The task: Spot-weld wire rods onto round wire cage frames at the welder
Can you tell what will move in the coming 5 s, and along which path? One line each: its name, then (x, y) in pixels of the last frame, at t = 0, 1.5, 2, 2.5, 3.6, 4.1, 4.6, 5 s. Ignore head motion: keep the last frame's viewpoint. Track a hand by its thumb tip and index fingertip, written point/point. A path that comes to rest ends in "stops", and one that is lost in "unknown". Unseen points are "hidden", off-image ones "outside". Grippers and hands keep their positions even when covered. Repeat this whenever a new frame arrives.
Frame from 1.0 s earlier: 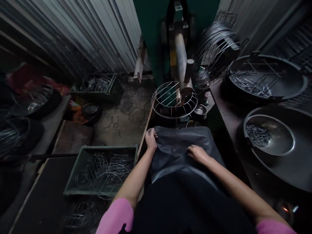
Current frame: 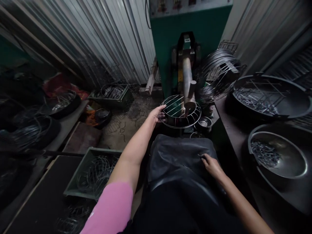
left hand: (165, 105)/(163, 109) (166, 109)/(160, 114) (166, 108)/(161, 113) (162, 104)/(162, 112) (169, 112)/(162, 114) (170, 111)/(163, 113) (162, 110)/(162, 116) (159, 145)/(156, 143)
right hand: (202, 158)/(200, 157) (188, 124)/(187, 124) (187, 122)/(186, 122) (201, 128)/(199, 127) (186, 125)/(185, 125) (187, 122)/(185, 122) (192, 126)/(191, 121) (254, 178)/(250, 174)

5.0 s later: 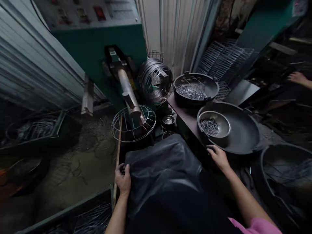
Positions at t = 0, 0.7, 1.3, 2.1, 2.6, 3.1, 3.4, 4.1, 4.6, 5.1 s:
left hand: (127, 165)/(124, 164) (135, 166)/(131, 165) (106, 133)/(109, 137) (114, 126)/(110, 133) (113, 127)/(109, 133) (114, 131)/(110, 135) (114, 131)/(109, 135) (117, 126)/(112, 130) (117, 124)/(114, 131) (111, 125)/(115, 132)
right hand: (208, 148)/(206, 146) (166, 176)/(165, 179) unknown

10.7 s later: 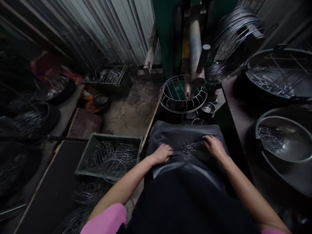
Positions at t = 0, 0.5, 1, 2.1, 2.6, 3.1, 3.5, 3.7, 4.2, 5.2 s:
right hand: (203, 142)/(201, 139) (197, 149)/(195, 148) (195, 150)/(194, 150) (196, 150)/(194, 149) (191, 154)/(191, 155) (199, 153)/(197, 153) (203, 148)/(200, 148) (199, 150)/(197, 151) (200, 149)/(200, 150) (199, 147)/(198, 148)

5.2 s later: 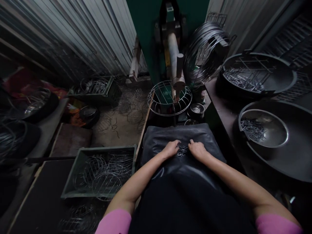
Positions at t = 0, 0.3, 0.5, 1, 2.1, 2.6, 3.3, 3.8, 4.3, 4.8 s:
left hand: (178, 149)/(182, 143) (182, 155)/(187, 149) (177, 148)/(179, 142) (166, 143)/(166, 138) (165, 142)/(165, 138) (148, 98)/(148, 103) (156, 97)/(152, 100) (156, 100)/(151, 104) (160, 96)/(152, 98) (160, 95)/(154, 98)
right hand: (192, 147)/(191, 148) (190, 149)/(189, 150) (193, 146)/(190, 146) (205, 141)/(202, 141) (205, 137)/(203, 136) (204, 136)/(205, 137) (207, 132)/(207, 132) (185, 112)/(183, 113) (178, 108)/(178, 109) (178, 108)/(177, 108)

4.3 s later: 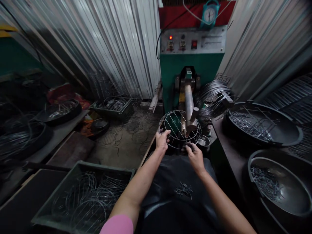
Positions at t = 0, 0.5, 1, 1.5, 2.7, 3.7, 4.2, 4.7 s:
left hand: (170, 129)/(163, 130) (171, 129)/(164, 130) (171, 129)/(164, 131) (171, 130)/(165, 133) (172, 132)/(165, 133) (173, 131)/(166, 133) (173, 130)/(170, 120) unknown
right hand: (186, 145)/(185, 145) (186, 144)/(185, 144) (187, 143)/(185, 143) (196, 146)/(194, 143) (185, 146)/(184, 146) (186, 143)/(186, 143) (193, 187)/(189, 185) (204, 176)/(201, 172)

